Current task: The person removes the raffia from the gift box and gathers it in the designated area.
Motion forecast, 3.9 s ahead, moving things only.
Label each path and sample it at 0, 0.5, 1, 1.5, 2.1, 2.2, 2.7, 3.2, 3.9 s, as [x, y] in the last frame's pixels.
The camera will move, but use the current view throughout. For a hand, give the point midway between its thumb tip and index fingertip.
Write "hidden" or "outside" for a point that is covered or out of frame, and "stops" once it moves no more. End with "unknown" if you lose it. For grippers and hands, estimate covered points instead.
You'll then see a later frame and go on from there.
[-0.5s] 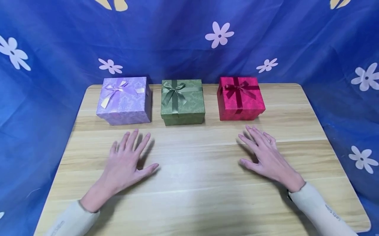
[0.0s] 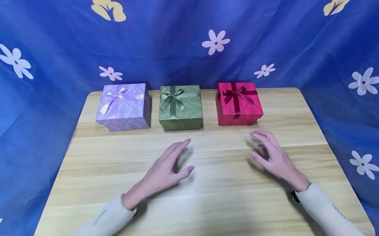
red gift box lid: [240, 99] [240, 99] [241, 100] [241, 99] [242, 97] [242, 95] [248, 94] [249, 97] [254, 101]
left hand: [181, 154] [211, 119] [214, 97] [214, 95] [215, 89] [215, 86] [216, 83] [219, 95] [218, 103]
right hand: [242, 144] [255, 118] [253, 99] [247, 96] [249, 93] [250, 91] [260, 87] [259, 100] [265, 105]

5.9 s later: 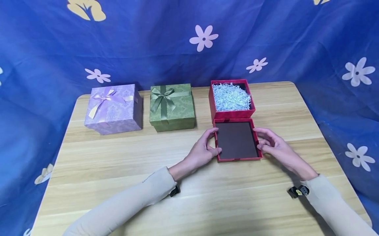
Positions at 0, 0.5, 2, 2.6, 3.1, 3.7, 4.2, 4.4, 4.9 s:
light blue raffia bunch: [231, 97] [231, 97] [231, 97] [225, 96] [222, 96] [222, 97] [223, 95] [225, 93] [237, 86]
left hand: [210, 140] [210, 140] [210, 105] [210, 101] [210, 99] [210, 99] [206, 102] [207, 103] [210, 100]
right hand: [247, 138] [245, 137] [222, 93] [212, 95] [208, 96] [207, 99] [209, 92] [212, 88] [225, 77]

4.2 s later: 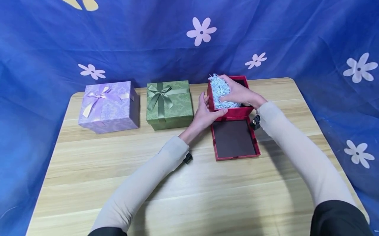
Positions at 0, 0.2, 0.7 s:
light blue raffia bunch: [222, 92] [224, 90] [236, 83]
right hand: [208, 89] [210, 85] [224, 74]

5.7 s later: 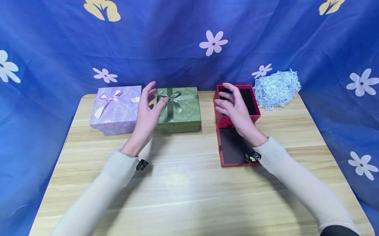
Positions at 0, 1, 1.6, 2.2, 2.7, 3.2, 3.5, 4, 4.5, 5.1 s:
green gift box lid: [178, 105] [178, 105] [178, 100] [177, 99] [178, 102] [176, 123] [181, 138] [182, 147] [181, 151] [180, 152]
left hand: [152, 89] [147, 97] [143, 92] [144, 101] [142, 105] [139, 118] [144, 135] [148, 149] [149, 152] [146, 145]
right hand: [211, 92] [184, 99] [188, 94] [190, 99] [194, 101] [197, 117] [197, 131] [193, 148] [189, 150] [187, 132]

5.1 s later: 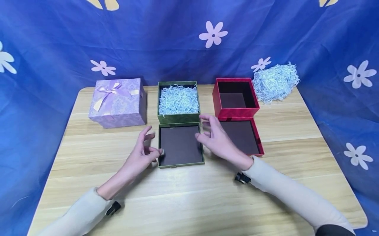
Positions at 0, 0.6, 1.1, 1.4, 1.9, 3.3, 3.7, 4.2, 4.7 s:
light blue raffia bunch: [179, 100] [179, 100] [179, 100] [169, 99] [167, 100] [164, 99] [166, 96] [169, 89] [174, 76]
left hand: [146, 138] [148, 117] [151, 104] [153, 104] [154, 102] [154, 106] [153, 107] [153, 106] [154, 101]
right hand: [187, 125] [164, 93] [155, 93] [155, 95] [152, 98] [153, 99] [155, 92] [159, 78] [164, 61]

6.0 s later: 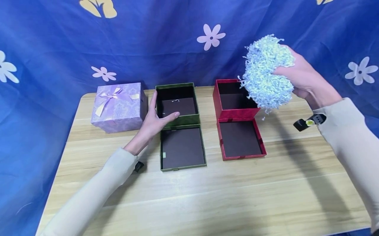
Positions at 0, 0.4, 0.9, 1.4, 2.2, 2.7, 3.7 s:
light blue raffia bunch: hidden [285, 90] [287, 105] [281, 107] stops

